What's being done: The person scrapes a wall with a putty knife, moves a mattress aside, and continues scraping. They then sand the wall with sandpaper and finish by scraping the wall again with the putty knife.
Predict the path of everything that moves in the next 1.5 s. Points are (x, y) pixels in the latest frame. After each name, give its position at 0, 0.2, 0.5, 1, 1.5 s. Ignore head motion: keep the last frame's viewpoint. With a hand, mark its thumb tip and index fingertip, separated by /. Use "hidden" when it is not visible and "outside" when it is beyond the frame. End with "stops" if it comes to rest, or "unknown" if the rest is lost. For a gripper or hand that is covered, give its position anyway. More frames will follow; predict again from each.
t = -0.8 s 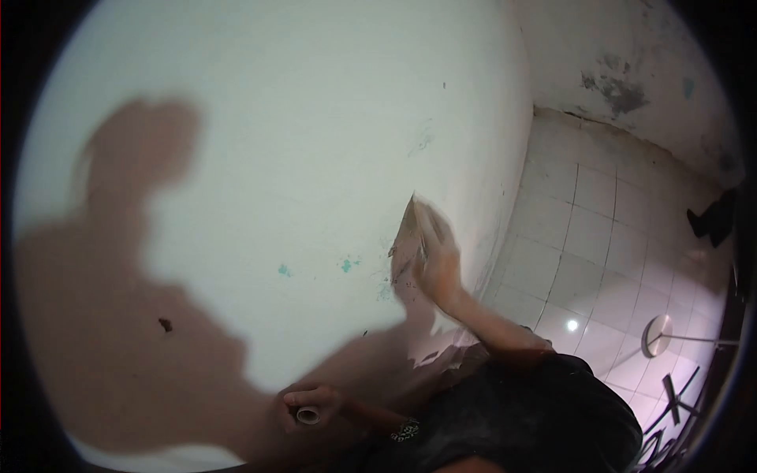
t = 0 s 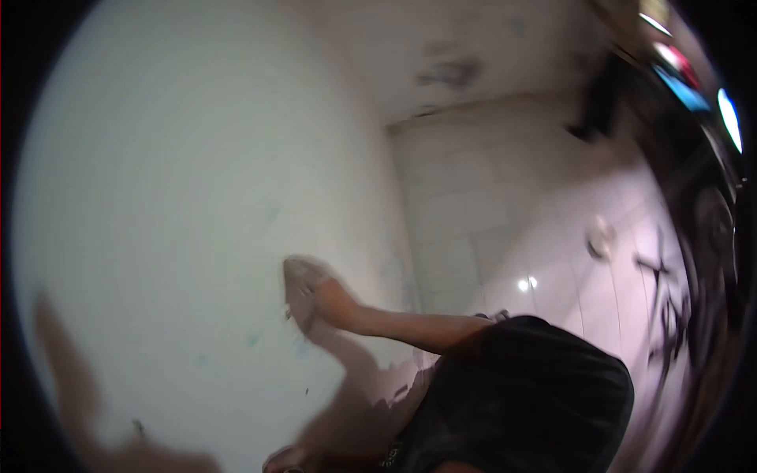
piece of sandpaper: (296, 281) (397, 273) (576, 308) (621, 280) (688, 258)
putty knife with round handle: (292, 468) (369, 416) (451, 338) (510, 264) (678, 265)
left hand: (336, 359)/(323, 357) (416, 327)/(408, 320) (446, 306)/(441, 300) (513, 272)/(509, 272) (684, 258)/(681, 264)
right hand: (314, 291)/(297, 264) (409, 293)/(393, 270) (567, 310)/(567, 310) (620, 284)/(617, 283) (688, 258)/(685, 253)

